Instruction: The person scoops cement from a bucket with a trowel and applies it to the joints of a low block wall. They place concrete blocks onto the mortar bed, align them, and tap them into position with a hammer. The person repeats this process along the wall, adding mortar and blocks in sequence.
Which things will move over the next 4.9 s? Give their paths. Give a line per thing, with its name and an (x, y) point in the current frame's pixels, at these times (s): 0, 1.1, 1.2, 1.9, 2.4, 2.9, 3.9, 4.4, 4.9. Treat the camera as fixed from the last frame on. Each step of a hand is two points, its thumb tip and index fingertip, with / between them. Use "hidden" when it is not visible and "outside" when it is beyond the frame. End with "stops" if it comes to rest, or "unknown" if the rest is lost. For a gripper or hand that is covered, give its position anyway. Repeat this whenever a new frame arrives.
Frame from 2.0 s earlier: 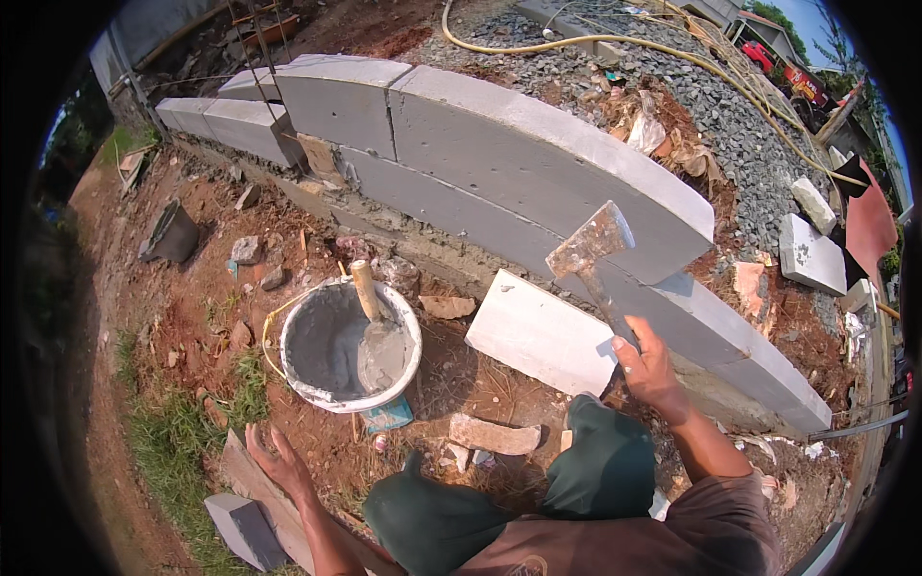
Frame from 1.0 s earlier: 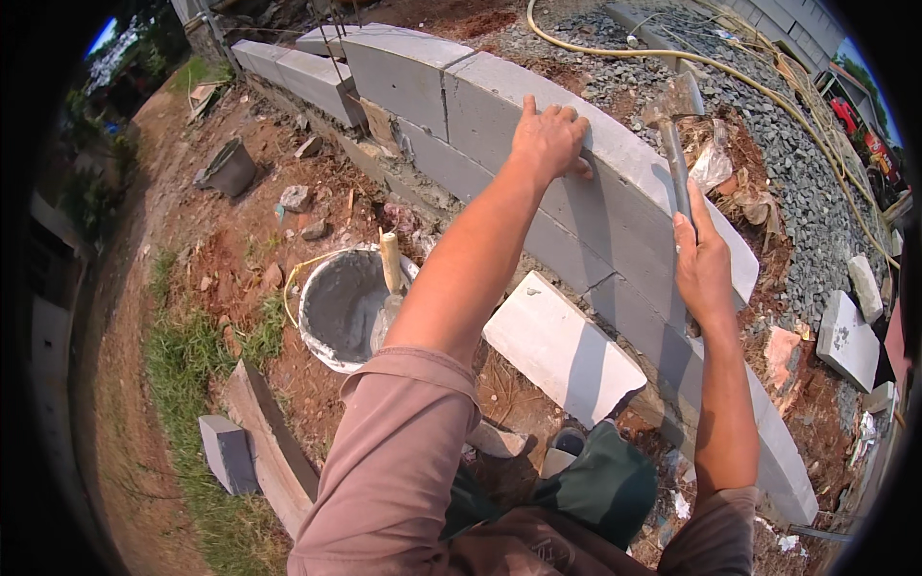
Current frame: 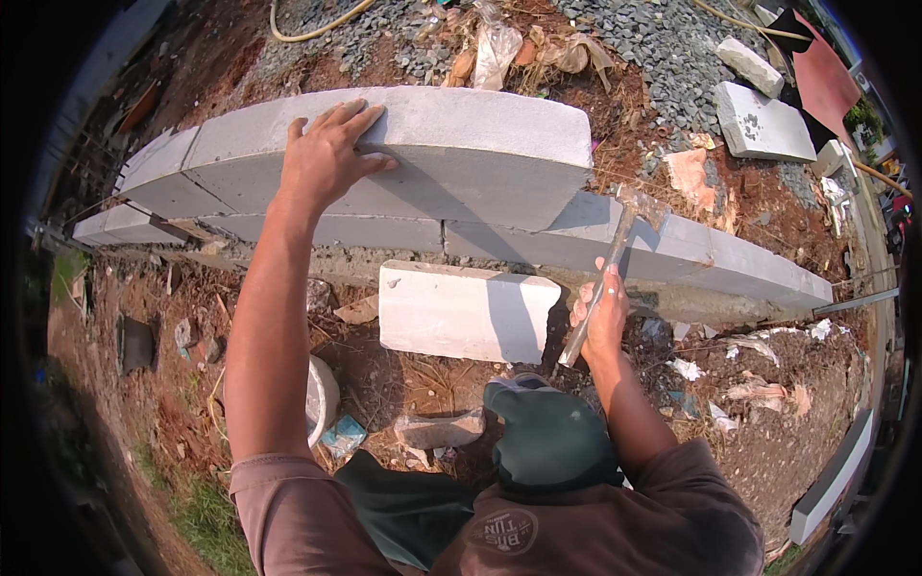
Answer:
hatchet-style hammer with metal handle: (614, 259) (512, 366) (472, 378) (380, 436) stops
white mortar bucket with yellow cord handle: (295, 400) (295, 400) (295, 400) (287, 387) (296, 376) (307, 368) (301, 387) (313, 371) (307, 365)
trowel with wooden handle: (281, 371) (281, 371) (281, 371) (281, 371) (314, 390) (353, 370) (334, 409) (366, 364) (337, 400)
left hand: (385, 166)/(373, 107) (214, 455)/(200, 447) (233, 499)/(228, 496) (225, 425)/(249, 420) (226, 379)/(247, 383) (236, 358)/(255, 365) (233, 388)/(247, 382) (237, 370)/(260, 371) (219, 364)/(220, 354)
right hand: (610, 269)/(592, 264) (530, 389)/(523, 370) (500, 387)/(486, 371) (254, 339)/(247, 311) (339, 377)/(325, 366) (383, 376)/(369, 354) (366, 412)/(345, 407) (408, 385)/(385, 368) (366, 417)/(370, 408)

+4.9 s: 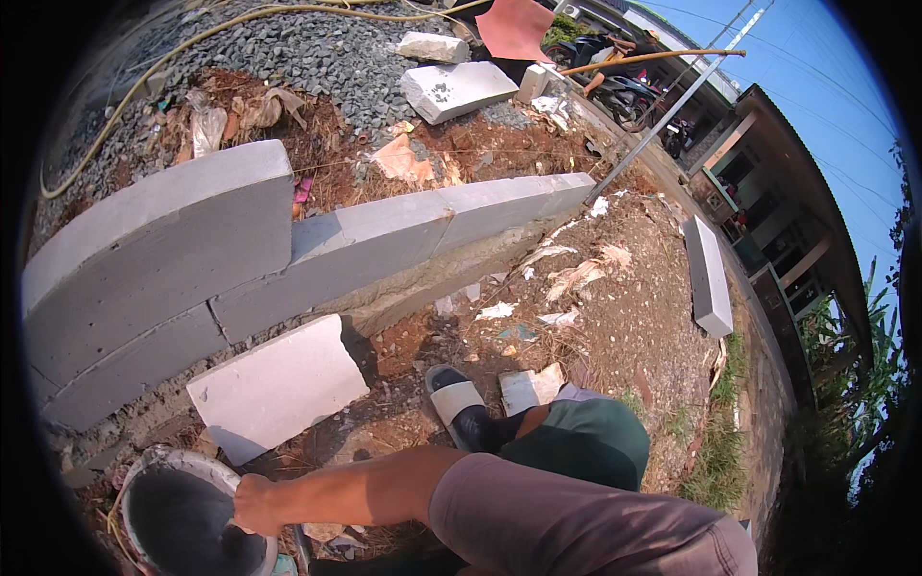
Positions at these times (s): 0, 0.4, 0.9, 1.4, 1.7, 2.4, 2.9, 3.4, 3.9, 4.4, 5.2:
white mortar bucket with yellow cord handle: (196, 521) (206, 512) (297, 430) (380, 359) (387, 342) (385, 371) (378, 373) (369, 386) (376, 393) (370, 383) (367, 386)
trowel with wooden handle: (235, 530) (253, 494) (319, 407) (365, 354) (380, 363) (424, 360) (384, 198) (426, 212) (407, 225) (409, 228) (395, 223)
left hand: (138, 566)/(135, 559) (161, 566)/(170, 565) (203, 575)/(211, 572) (272, 418)/(292, 444) (294, 379)/(311, 387) (316, 413)/(332, 415) (305, 411)/(331, 424) (302, 427)/(328, 443) (290, 422)/(313, 435) (306, 404)/(330, 426) (306, 410)/(330, 434)
right hand: (266, 527)/(263, 517) (303, 482)/(287, 456) (380, 375)/(359, 359) (414, 335)/(401, 323) (426, 344)/(405, 347) (458, 329)/(449, 340) (422, 209)/(410, 194) (452, 238)/(449, 224) (428, 257)/(427, 239) (422, 264)/(421, 249) (407, 264)/(407, 235)

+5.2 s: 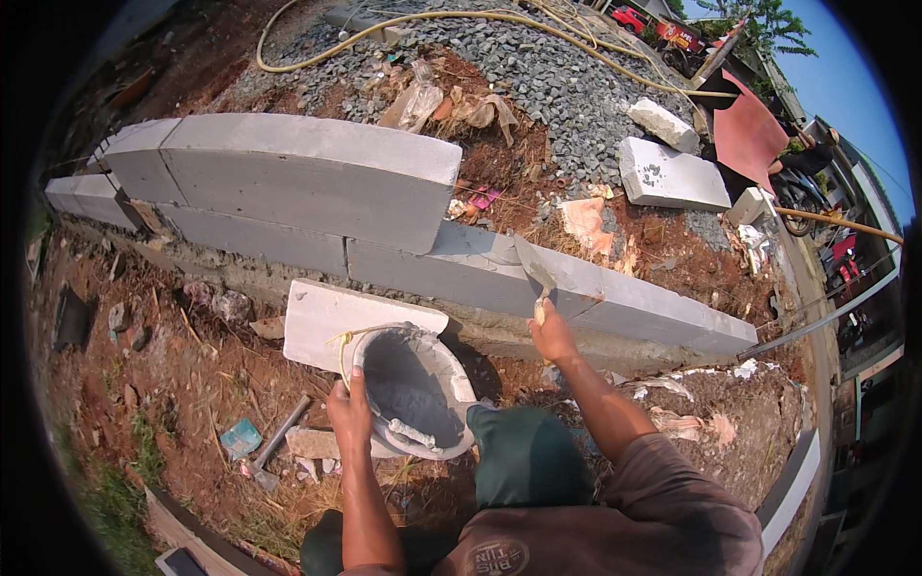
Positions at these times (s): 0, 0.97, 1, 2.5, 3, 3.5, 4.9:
white mortar bucket with yellow cord handle: (411, 392) (415, 393) (417, 392) (447, 367) (437, 367) (400, 378) (399, 378)
trowel with wooden handle: (542, 281) (497, 277) (507, 282) (498, 384) (590, 312) (589, 314) (525, 368)
left hand: (354, 370)/(357, 399) (341, 369)/(352, 385) (344, 370)/(354, 387) (382, 350)/(391, 358) (361, 359)/(375, 372) (325, 373)/(341, 388) (331, 373)/(345, 386)
right hand: (528, 322)/(546, 297) (499, 325)/(508, 294) (511, 328)/(521, 298) (538, 397)/(528, 405) (593, 337)/(599, 324) (572, 345)/(585, 330) (533, 398)/(537, 377)

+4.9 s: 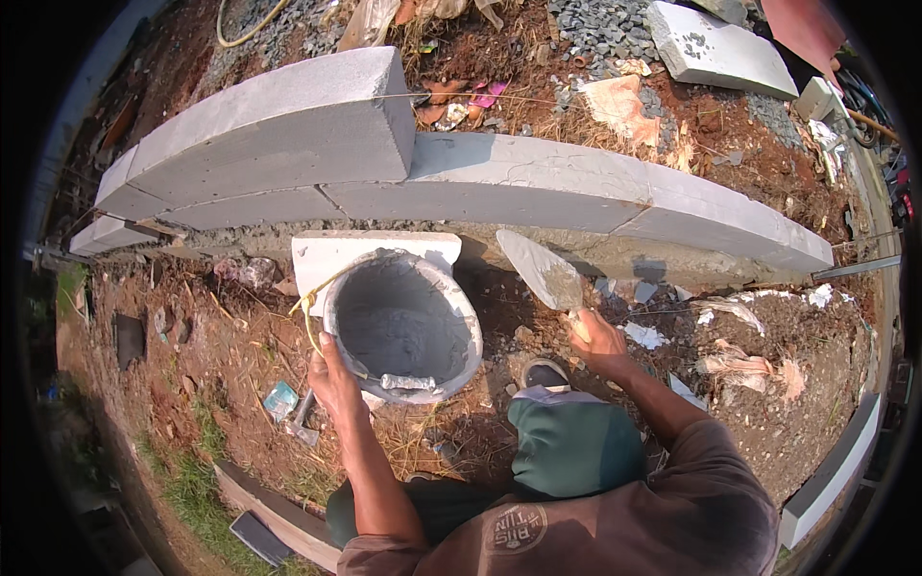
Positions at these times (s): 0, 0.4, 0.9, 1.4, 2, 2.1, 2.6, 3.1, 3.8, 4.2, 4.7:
white mortar bucket with yellow cord handle: (401, 327) (428, 328) (497, 292) (503, 287) (475, 314) (471, 317) (459, 326) (469, 322) (501, 303) (499, 312) (477, 325)
trowel with wooden handle: (563, 294) (467, 311) (550, 328) (679, 214) (695, 284) (716, 269) (655, 211) (581, 289) (547, 334) (704, 248) (697, 283)
left hand: (321, 335)/(342, 344) (364, 318)/(382, 335) (399, 292)/(423, 301) (399, 297)/(406, 292) (362, 338)/(388, 355) (362, 346)/(385, 369) (362, 353)/(378, 362) (397, 323)/(409, 334) (402, 312)/(425, 323) (390, 325)/(409, 340) (382, 342)/(395, 354)
right hand: (573, 332)/(579, 305) (491, 334)/(493, 325) (590, 338)/(583, 350) (684, 248)/(691, 234) (688, 309)/(699, 301) (697, 306)/(707, 301) (660, 259)/(671, 232) (618, 318)/(621, 304) (579, 349)/(576, 355) (706, 288)/(697, 280) (681, 311)/(696, 298)

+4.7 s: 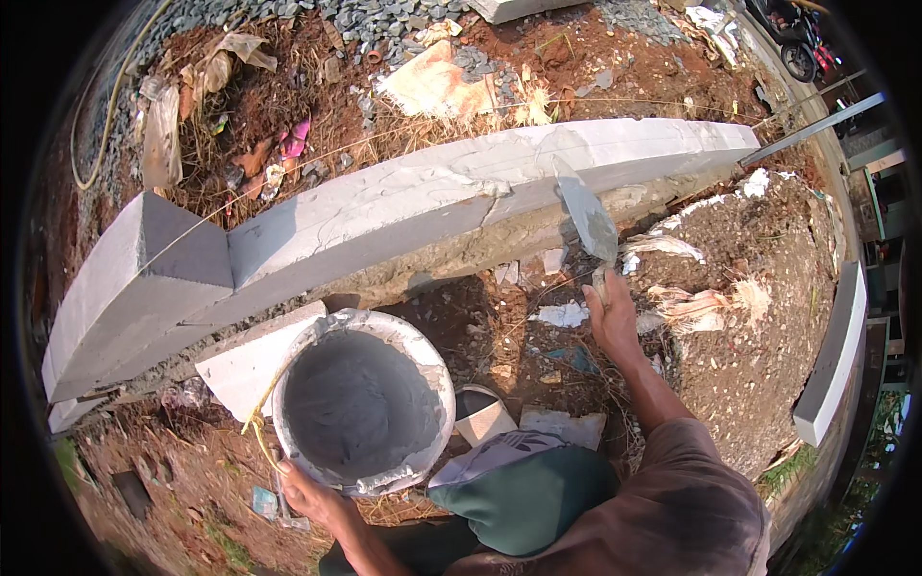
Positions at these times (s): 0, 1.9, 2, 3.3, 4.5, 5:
white mortar bucket with yellow cord handle: (362, 402) (371, 404) (368, 410) (368, 402) (342, 424) (331, 449)
trowel with wooden handle: (601, 245) (417, 354) (417, 365) (628, 235) (421, 340) (387, 446)
left hand: (280, 461)/(302, 460) (314, 437)/(329, 433) (315, 440)/(333, 438) (281, 463)/(309, 462) (285, 465)/(304, 457) (274, 492)/(299, 490)
right hand: (591, 284)/(606, 260) (458, 366)/(465, 358) (446, 381)/(456, 373) (615, 269)/(627, 257) (464, 362)/(465, 337) (413, 450)/(432, 444)

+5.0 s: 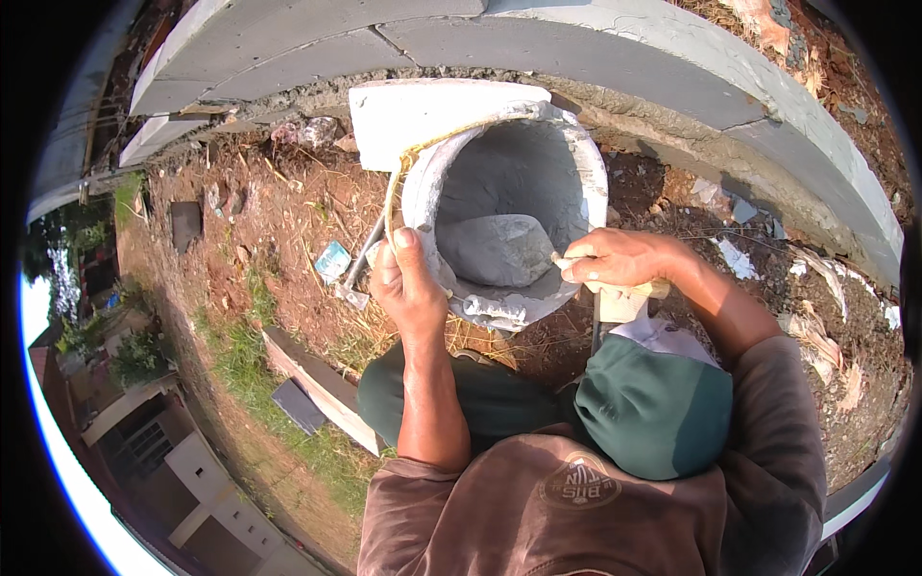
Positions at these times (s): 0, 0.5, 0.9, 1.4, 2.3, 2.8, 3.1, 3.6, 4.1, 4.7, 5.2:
white mortar bucket with yellow cord handle: (506, 216) (423, 192) (360, 268) (336, 294) (342, 283) (348, 285) (374, 271) (412, 229) (390, 215) (383, 219) (371, 219)
trowel with wooden handle: (539, 256) (546, 175) outside (477, 35) (467, 47) (467, 150) (434, 195) (491, 232) (541, 43) (432, 64) (465, 121)
left hand: (396, 232)/(424, 248) (289, 245)/(319, 237) (258, 326)/(279, 311) (246, 355)/(262, 338) (244, 345)/(270, 334) (252, 335)/(276, 320) (279, 289)/(309, 302) (304, 253)/(336, 263) (268, 271)/(298, 262) (265, 272)/(293, 261) (261, 274)/(291, 263)
right hand: (569, 276)/(582, 283) (592, 218)/(569, 225) (433, 53)/(472, 33) (410, 93)/(458, 65) (400, 122)/(452, 80) (485, 223)/(493, 192) (476, 216)/(484, 209) (534, 244)/(537, 259) (518, 76)/(528, 87) (358, 174)/(417, 103) (423, 218)/(449, 175)

